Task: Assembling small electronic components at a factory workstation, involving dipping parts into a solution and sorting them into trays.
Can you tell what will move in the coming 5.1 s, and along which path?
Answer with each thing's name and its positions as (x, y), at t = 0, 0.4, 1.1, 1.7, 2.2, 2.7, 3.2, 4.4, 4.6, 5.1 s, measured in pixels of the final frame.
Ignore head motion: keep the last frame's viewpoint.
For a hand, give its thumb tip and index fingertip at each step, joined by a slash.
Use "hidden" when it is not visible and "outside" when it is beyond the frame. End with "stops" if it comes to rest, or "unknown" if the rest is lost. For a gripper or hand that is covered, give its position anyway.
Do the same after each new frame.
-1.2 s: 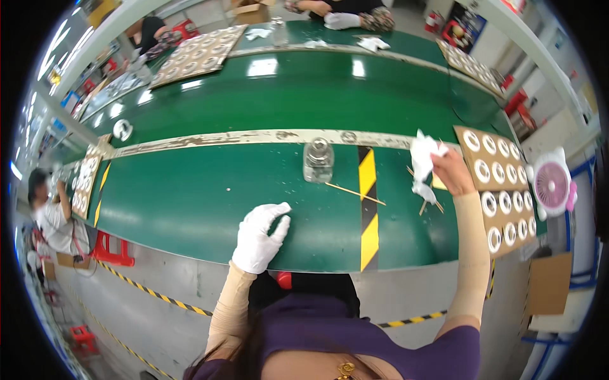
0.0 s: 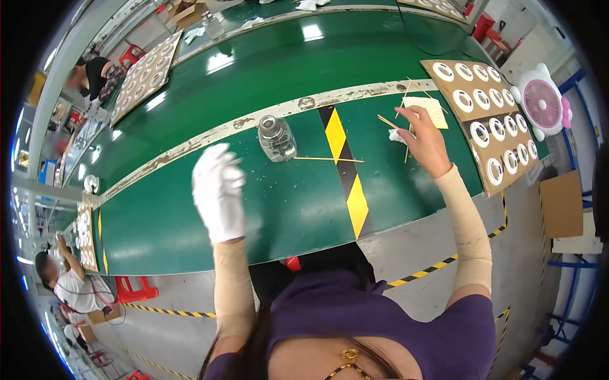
large white tissue: (226, 176) (191, 231) (196, 229) (196, 229) (196, 227) (194, 219) (191, 208) (293, 207) stops
small crumpled white tissue: (396, 136) (430, 121) (419, 110) stops
bunch of wooden sticks: (394, 127) (394, 127) (393, 104) (415, 69) (402, 70) (411, 62) (392, 73) (434, 69) (434, 74) (368, 103)
single wooden stick: (328, 160) (328, 160) (328, 160) (328, 160) (328, 160) (328, 160) (328, 160) (350, 127) (341, 108) (344, 138)
left hand: (221, 159)/(224, 145) (177, 219)/(177, 211) (191, 221)/(191, 216) stops
right hand: (403, 130)/(398, 114) (430, 120)/(434, 110) (409, 116)/(408, 114) (414, 80)/(417, 81) (406, 83)/(409, 82) (408, 66)/(409, 71) (395, 83)/(402, 81) (435, 52)/(428, 50) (436, 56)/(429, 54) (387, 104)/(382, 100)

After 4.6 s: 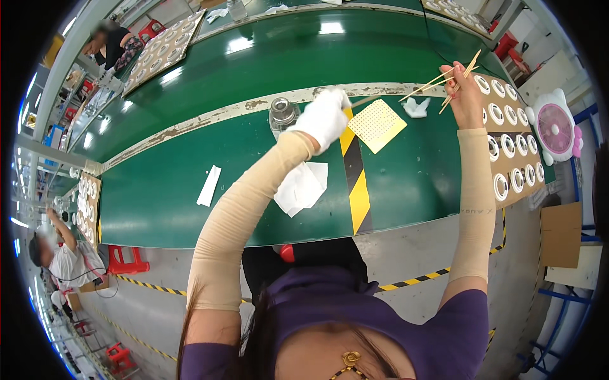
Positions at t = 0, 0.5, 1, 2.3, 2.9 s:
bunch of wooden sticks: (456, 78) (404, 91) (354, 136) (297, 89) (185, 186)
single wooden stick: (358, 103) (357, 132) (354, 136) (297, 89) (187, 185)
yellow dotted sticker sheet: (377, 125) (377, 125) (377, 125) (375, 128) (377, 111)
left hand: (342, 112)/(345, 106) (357, 108)/(373, 110) (351, 92)/(368, 96) (281, 70)/(321, 85) (204, 199)/(191, 193)
right hand: (458, 66)/(452, 63) (406, 103)/(401, 98) (363, 144)/(348, 131) (382, 124)/(374, 103) (396, 99)/(397, 92)

